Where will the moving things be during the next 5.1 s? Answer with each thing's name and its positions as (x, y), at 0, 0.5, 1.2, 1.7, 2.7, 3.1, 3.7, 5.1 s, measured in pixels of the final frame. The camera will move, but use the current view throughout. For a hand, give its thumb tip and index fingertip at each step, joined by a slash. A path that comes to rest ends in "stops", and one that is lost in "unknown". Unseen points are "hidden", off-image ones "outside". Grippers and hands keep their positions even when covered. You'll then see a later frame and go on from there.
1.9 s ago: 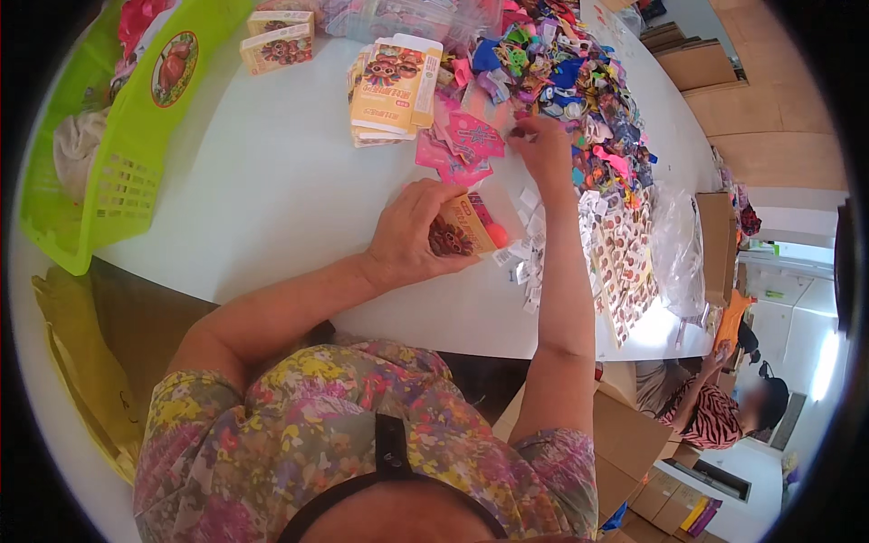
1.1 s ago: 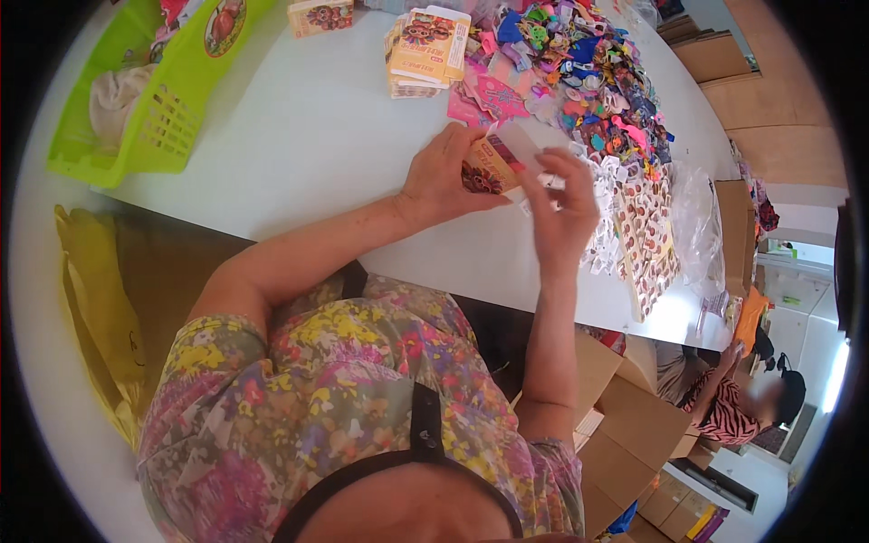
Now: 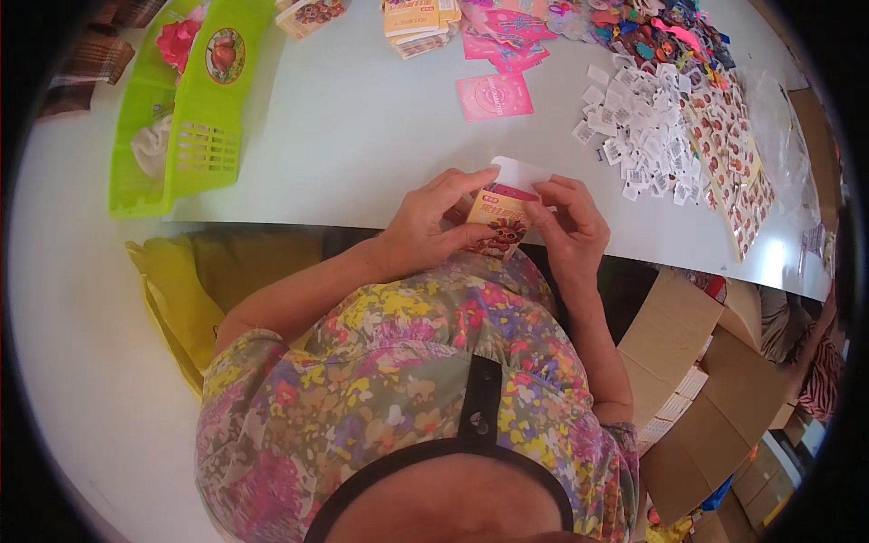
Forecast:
yellow cartoon doll carton: (500, 217) (494, 226) (491, 231) (493, 224) (323, 26) (306, 20) stops
yellow cartoon doll carton: (420, 12) (420, 12) (420, 12) (420, 12) (421, 5) outside (501, 164) (506, 241)
left hand: (486, 232)/(492, 171) (495, 193)/(496, 174) (484, 208)/(480, 200) (481, 240)/(473, 222) (313, 47)/(279, 42) (351, 49)/(325, 26) (535, 195)/(542, 153) (507, 199)/(503, 192)
right hand: (530, 207)/(536, 188) (534, 201)/(533, 189) (528, 200)/(523, 195) (513, 239)/(514, 212) (446, 5)/outside outside (538, 159)/(538, 137) (536, 212)/(533, 208)

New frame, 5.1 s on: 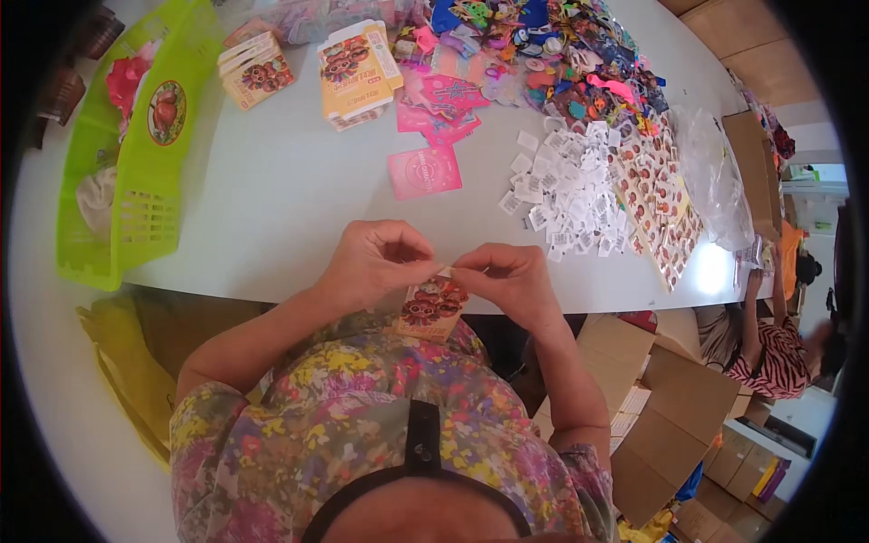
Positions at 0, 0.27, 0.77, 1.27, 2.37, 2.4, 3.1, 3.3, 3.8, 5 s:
yellow cartoon doll carton: (432, 304) (428, 310) (371, 227) (386, 191) (408, 210) (409, 215) (421, 215) (424, 214) (423, 216) (434, 198)
pink printed card: (424, 171) (424, 171) (424, 171) (434, 203) (459, 195) (459, 198) (436, 209) (438, 210) (436, 212) (449, 179)
left hand: (432, 266)/(428, 259) (417, 286)/(421, 284) (411, 264)/(381, 181) (410, 240)/(396, 170) (417, 238)/(409, 180) (420, 242)/(414, 183) (430, 249)/(419, 180) (429, 249)/(421, 183) (427, 252)/(419, 185) (449, 224)/(428, 164)
right hand: (459, 276)/(457, 271) (454, 300)/(454, 285) (437, 214)/(441, 198) (438, 206)/(441, 175) (475, 201)/(490, 155) (467, 204)/(483, 158) (654, 197)/(665, 197) (650, 196)/(658, 195) (664, 187)/(660, 193) (480, 201)/(473, 187)

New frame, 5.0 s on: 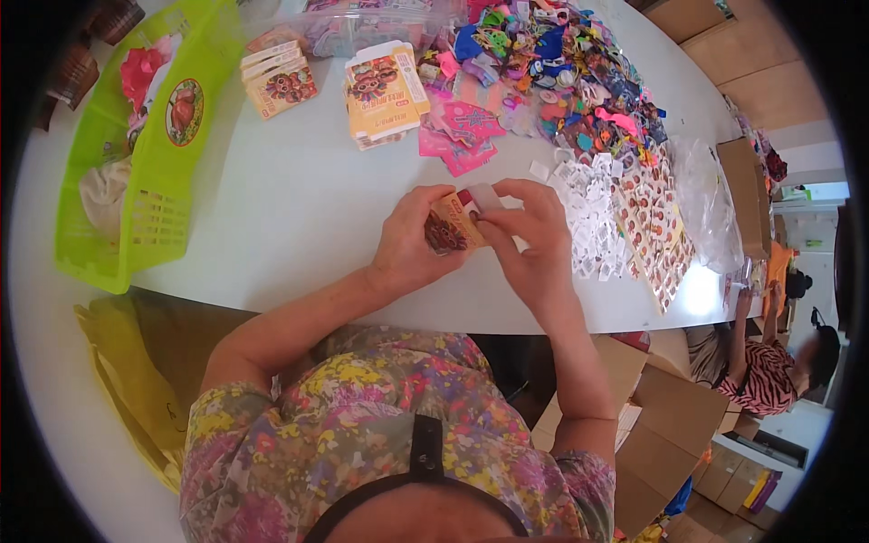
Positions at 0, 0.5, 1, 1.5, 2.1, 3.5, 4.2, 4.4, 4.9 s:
yellow cartoon doll carton: (455, 221) (459, 206) (464, 214) (473, 215) (475, 214) (459, 231) (470, 220) (470, 223) (469, 205)
pink printed card: (467, 202) (471, 198) (478, 205) (488, 208) (488, 211) hidden (483, 216) (483, 218) (483, 198)
purple trinket in clear wrapper: hidden hidden (514, 76) (496, 150) (506, 176) hidden hidden hidden hidden
small pink trinket: hidden hidden hidden hidden hidden hidden (513, 106) (514, 105) (529, 138)
left hand: (462, 244)/(447, 187) (463, 236)/(439, 179) (469, 240)/(447, 183) (475, 246)/(454, 173) (477, 255)/(462, 181) (465, 254)/(463, 201) (473, 252)/(456, 185) (475, 256)/(456, 187) (473, 236)/(450, 172)
right hand: (497, 226)/(491, 213) (495, 177)/(489, 164) (523, 73)/(521, 69) (512, 142)/(501, 144) (515, 203)/(513, 180) (498, 231)/(489, 199) (511, 121)/(527, 99) (510, 107)/(522, 93) (525, 144)/(523, 123)

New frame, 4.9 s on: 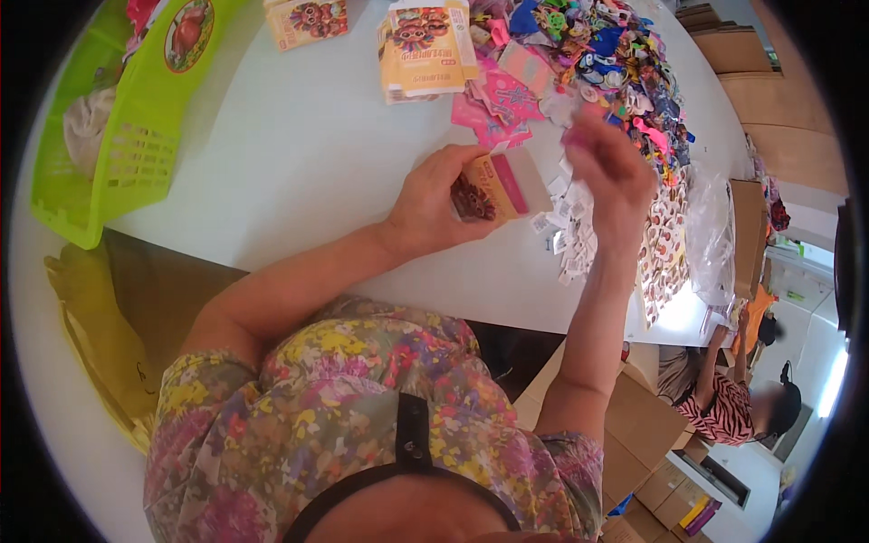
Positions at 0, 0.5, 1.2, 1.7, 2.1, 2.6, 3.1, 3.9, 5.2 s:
yellow cartoon doll carton: (493, 187) (487, 175) (449, 266) (431, 275) (428, 280) (422, 285) (323, 78) (325, 33) (317, 32)
yellow cartoon doll carton: (426, 46) (426, 46) (426, 46) (426, 46) (426, 46) (426, 46) (426, 46) (426, 46) (459, 253)
left hand: (490, 219)/(482, 149) (490, 211)/(475, 144) (443, 284)/(450, 230) (436, 246)/(435, 227) (434, 240)/(431, 234) (415, 272)/(412, 262) (303, 99)/(297, 77) (293, 56)/(273, 38) (465, 248)/(458, 209)
right hand: (570, 142)/(572, 120) (518, 199)/(546, 182) (493, 240)/(476, 244) (471, 253)/(472, 241) (464, 254)/(460, 245) (454, 275)/(454, 260) (453, 255)/(469, 214) (476, 89)/(498, 72) (493, 238)/(489, 235)

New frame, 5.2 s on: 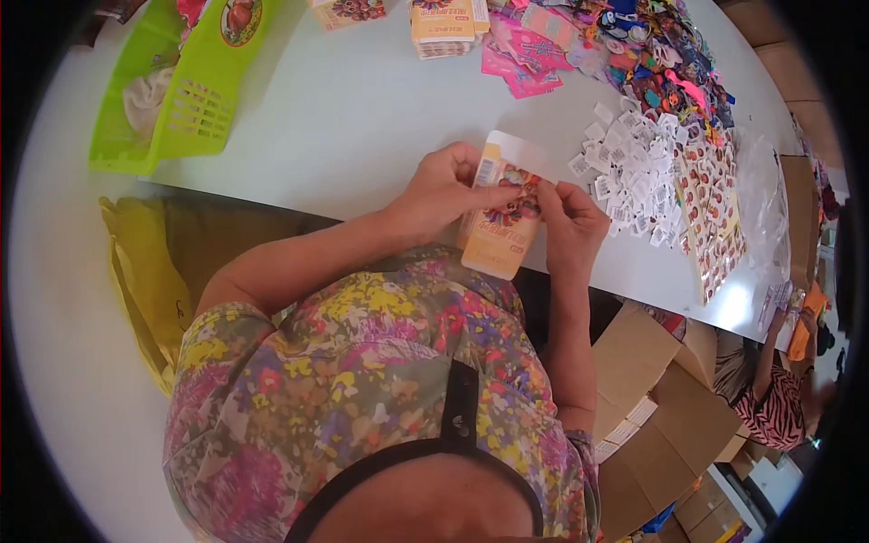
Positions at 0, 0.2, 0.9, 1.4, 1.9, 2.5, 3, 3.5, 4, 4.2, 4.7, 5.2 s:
yellow cartoon doll carton: (504, 206) (494, 211) (487, 245) (490, 259) (486, 260) (471, 156) (500, 138) (502, 146) (497, 129) (480, 126) (496, 132) (486, 134)
clear packet with pastel card: (549, 26) (549, 26) (549, 26) (549, 26) (549, 26) (549, 26) (549, 26) (540, 29) (563, 14) (548, 87) (541, 98) (517, 119)
left hand: (508, 195)/(500, 160) (493, 205)/(481, 152) (485, 211)/(486, 205) (495, 212)/(493, 206) (488, 208)/(485, 211) (490, 202)/(480, 107) (505, 178)/(496, 95) (502, 173)/(497, 103) (503, 158)/(490, 88) (495, 152)/(480, 90) (502, 160)/(491, 100) (497, 163)/(482, 103)
right hand: (538, 187)/(534, 186) (527, 201)/(534, 183) (521, 228)/(523, 217) (531, 229)/(520, 215) (521, 229)/(516, 223) (515, 151)/(506, 151) (522, 59)/(542, 46) (529, 47)/(540, 37) outside (588, 77)/(586, 58) (564, 113)/(580, 91) (618, 159)/(625, 141)

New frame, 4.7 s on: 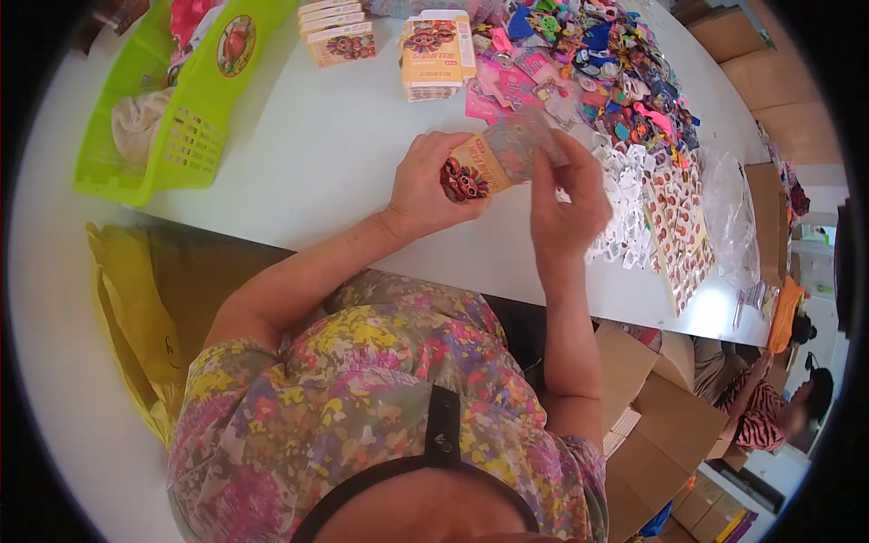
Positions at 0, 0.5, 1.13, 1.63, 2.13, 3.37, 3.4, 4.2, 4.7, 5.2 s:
yellow cartoon doll carton: (474, 171) (467, 174) (467, 178) (508, 186) (480, 193) (488, 196) (487, 196) (499, 185) (511, 193) (515, 191)
clear packet with pastel card: (519, 144) (498, 160) hidden hidden hidden hidden hidden hidden hidden hidden
small white tag: hidden hidden (608, 162) (553, 159) hidden hidden hidden hidden hidden hidden
left hand: (480, 199)/(469, 142) (475, 201)/(461, 145) (476, 202)/(465, 145) (506, 212)/(499, 153) (492, 221)/(483, 164) (492, 221)/(481, 165) (491, 222)/(480, 164) (504, 210)/(489, 154) (513, 221)/(498, 162) (514, 219)/(500, 162)
right hand: (538, 155)/(553, 134) (587, 189)/(593, 172) (607, 169)/(613, 167) (562, 169)/(566, 165) (530, 194)/(531, 185) (681, 219)/(672, 224) (683, 219)/(674, 223) (544, 180)/(540, 169) (553, 59)/(567, 45) (593, 65)/(586, 62)

